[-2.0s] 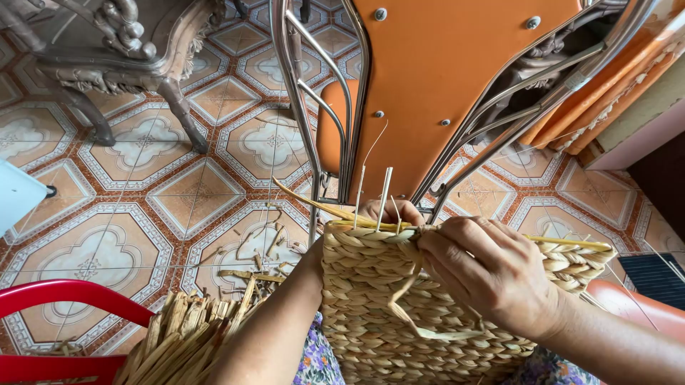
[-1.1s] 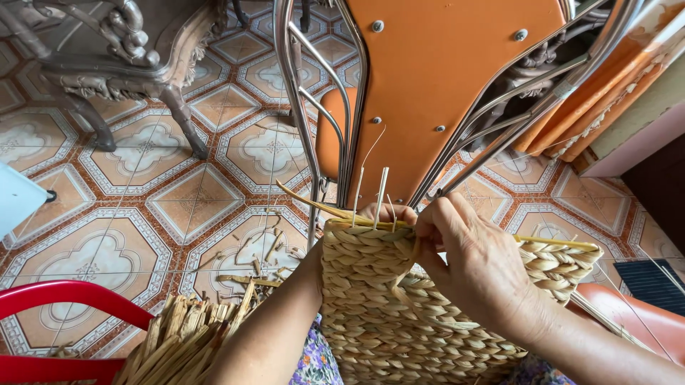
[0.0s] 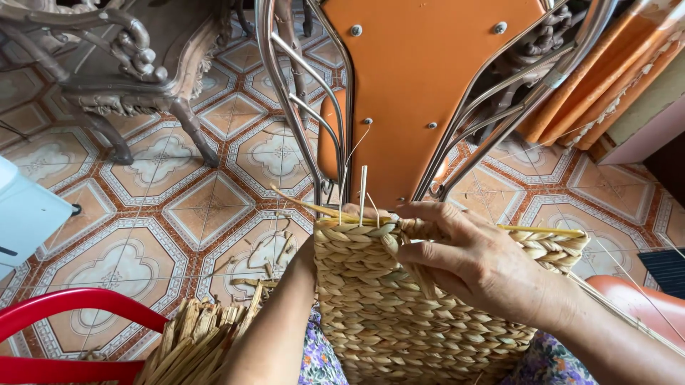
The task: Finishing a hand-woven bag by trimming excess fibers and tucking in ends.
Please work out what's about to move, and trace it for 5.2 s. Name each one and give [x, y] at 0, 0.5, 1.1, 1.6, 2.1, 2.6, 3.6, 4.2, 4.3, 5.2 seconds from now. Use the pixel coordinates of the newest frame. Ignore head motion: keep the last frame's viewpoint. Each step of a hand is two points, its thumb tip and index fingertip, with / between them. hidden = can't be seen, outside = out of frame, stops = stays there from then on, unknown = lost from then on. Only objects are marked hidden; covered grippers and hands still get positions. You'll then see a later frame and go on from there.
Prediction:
woven straw bag panel: [424, 308] [425, 308] [433, 308] [431, 308] [437, 312] [439, 310] [438, 311] [441, 316] [443, 313] [439, 302]
long dried fiber strand: [412, 265] [340, 192] [359, 201] [340, 199] [393, 170] [374, 178] [372, 218] [386, 220] [382, 230] [412, 178]
left hand: [373, 212]/[391, 205] [324, 178]/[326, 176] [379, 213]/[399, 214] [317, 192]/[323, 183] [375, 244]/[390, 218] [374, 235]/[380, 222] [382, 234]/[380, 229] [381, 235]/[372, 233] [381, 232]/[368, 233] [378, 224]/[369, 213]
right hand: [415, 273]/[398, 256] [429, 256]/[407, 233] [439, 252]/[406, 224] [379, 213]/[380, 216] [388, 174]/[392, 188] [376, 172]/[375, 186] [371, 206]/[371, 213] [393, 184]/[391, 183] [397, 221]/[391, 215] [439, 148]/[427, 158]

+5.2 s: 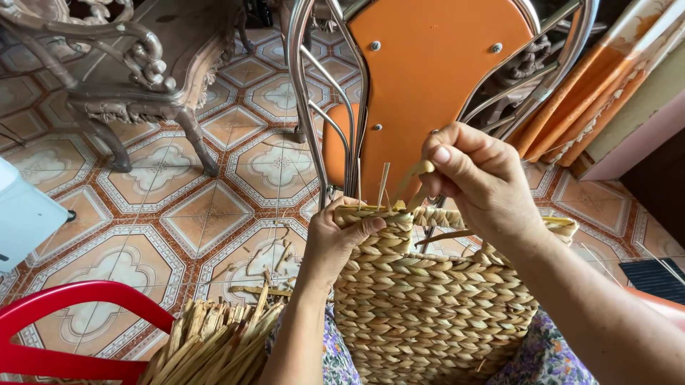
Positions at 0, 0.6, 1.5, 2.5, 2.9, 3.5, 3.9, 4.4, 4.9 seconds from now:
woven straw bag panel: [437, 299] [435, 301] [430, 305] stops
long dried fiber strand: [415, 176] [477, 173] [445, 230] [428, 221] [418, 218] [309, 194] [362, 188] [332, 181] [317, 201]
left hand: [380, 224]/[370, 214] [374, 232]/[379, 214] [384, 229]/[380, 225] [349, 206]/[366, 212] [364, 207]/[379, 211] [266, 182]/[274, 182] [346, 208]/[363, 204] [329, 178]/[341, 183] [326, 203]/[344, 205]
right hand: [441, 149]/[429, 159] [592, 176]/[563, 180] [448, 275]/[456, 262] [416, 248]/[428, 242] [407, 245]/[416, 236] [403, 252]/[397, 218] [395, 244]/[387, 216] [393, 235]/[396, 215] [371, 210]/[378, 200]

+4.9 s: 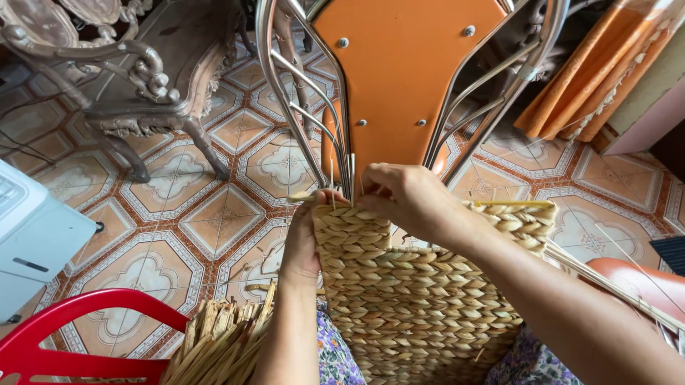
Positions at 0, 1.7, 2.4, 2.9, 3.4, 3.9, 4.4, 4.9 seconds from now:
black-handled scissors: hidden [670, 369] [574, 299] [470, 223] [401, 203] [395, 204] [369, 203] [401, 211]
left hand: [320, 198]/[337, 198] [300, 207]/[317, 201] [286, 242]/[304, 244] [351, 164]/[349, 168] [355, 167]/[353, 172] [331, 154]/[336, 158] [331, 159]/[327, 158] [312, 174]/[322, 155]
right hand: [362, 202]/[370, 192] outside unknown

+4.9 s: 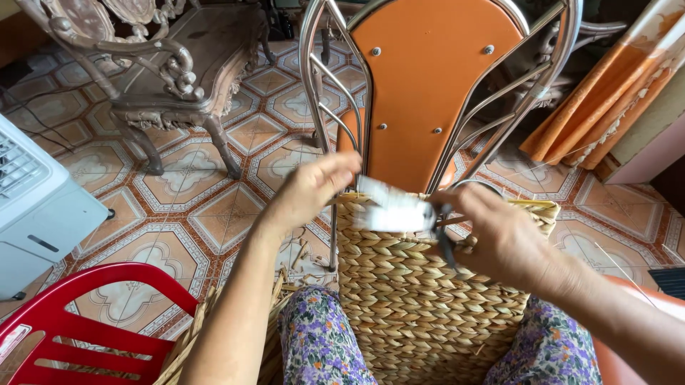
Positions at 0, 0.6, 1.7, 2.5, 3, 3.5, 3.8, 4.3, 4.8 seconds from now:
woven straw bag panel: [433, 287] [431, 290] [438, 286] [446, 283] [451, 283] [441, 284] [431, 286] [433, 286] [418, 276]
black-handled scissors: [430, 214] [391, 257] [420, 297] [542, 331] [535, 327] [532, 325] [531, 325] [562, 328] [536, 270]
left hand: [350, 173]/[358, 157] [369, 204]/[371, 204] [386, 201]/[380, 199] [400, 187]/[400, 175] [408, 181]/[414, 179] [407, 192]/[405, 172] [367, 183]/[369, 189] [367, 190]/[355, 163] [347, 272]/[342, 263]
right hand: [442, 243]/[434, 202] [426, 273]/[385, 230] [453, 317]/[428, 270] [529, 369]/[545, 324] [525, 359]/[545, 321] [524, 353]/[542, 317] [522, 355]/[540, 317] [538, 347]/[557, 315] [532, 302]/[550, 278]

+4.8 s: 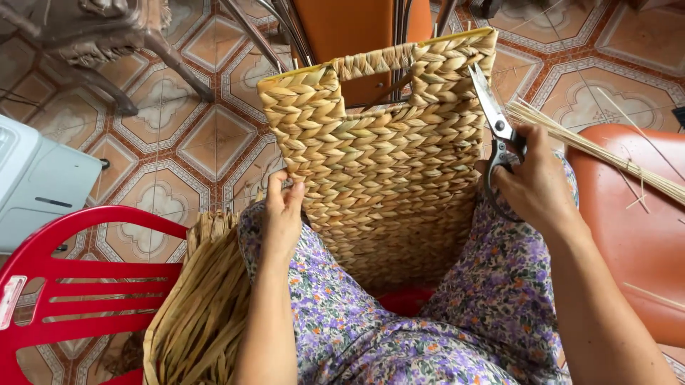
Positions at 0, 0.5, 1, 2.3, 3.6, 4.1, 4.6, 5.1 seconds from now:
woven straw bag panel: [380, 171] [411, 156] [411, 105] [426, 210] [416, 202] [398, 194] [403, 197] [422, 199]
black-handled scissors: [501, 130] [546, 140] [598, 91] [518, 266] [506, 302] [459, 316] [489, 289] [505, 267]
left hand: [302, 184]/[299, 177] [311, 155]/[316, 142] [289, 20]/[298, 13] [388, 135]/[393, 126] [381, 290]/[383, 283] [404, 311]/[391, 312] [334, 281]/[332, 263] [334, 154]/[335, 151]
right hand: [498, 166]/[518, 135] [523, 162]/[543, 143] [561, 115]/[572, 107] [508, 286]/[510, 258] [532, 338]/[513, 279] [500, 351]/[455, 298] [518, 325]/[490, 272] [519, 300]/[515, 255]

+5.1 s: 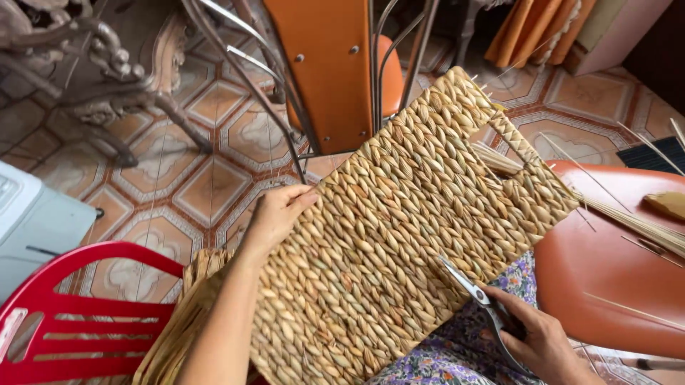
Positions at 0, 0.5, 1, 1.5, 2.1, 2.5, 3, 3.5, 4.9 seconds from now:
woven straw bag panel: [396, 235] [398, 217] [364, 271] [388, 265] [390, 264] [386, 262] [392, 257] stops
black-handled scissors: [483, 299] [547, 335] [616, 354] [592, 337] [561, 299] [561, 303] [591, 359] [555, 319] [670, 263]
long dried fiber strand: hidden [570, 380] [570, 380] [570, 380] [570, 380] [570, 380] outside outside [630, 255]
left hand: [316, 197]/[317, 195] [309, 334]/[309, 279] [360, 368]/[365, 353] [523, 291]/[566, 283] [553, 271]/[559, 261] [547, 252]/[551, 251] [590, 364]/[586, 352] [587, 382]/[606, 377] [166, 262]/[175, 251]
right hand: [499, 332]/[490, 286] [533, 364]/[548, 314] outside/[621, 338] [583, 369]/[611, 325] [558, 334]/[575, 289] [561, 338]/[574, 299] [577, 384]/[608, 343] [568, 357]/[577, 311] [651, 291]/outside

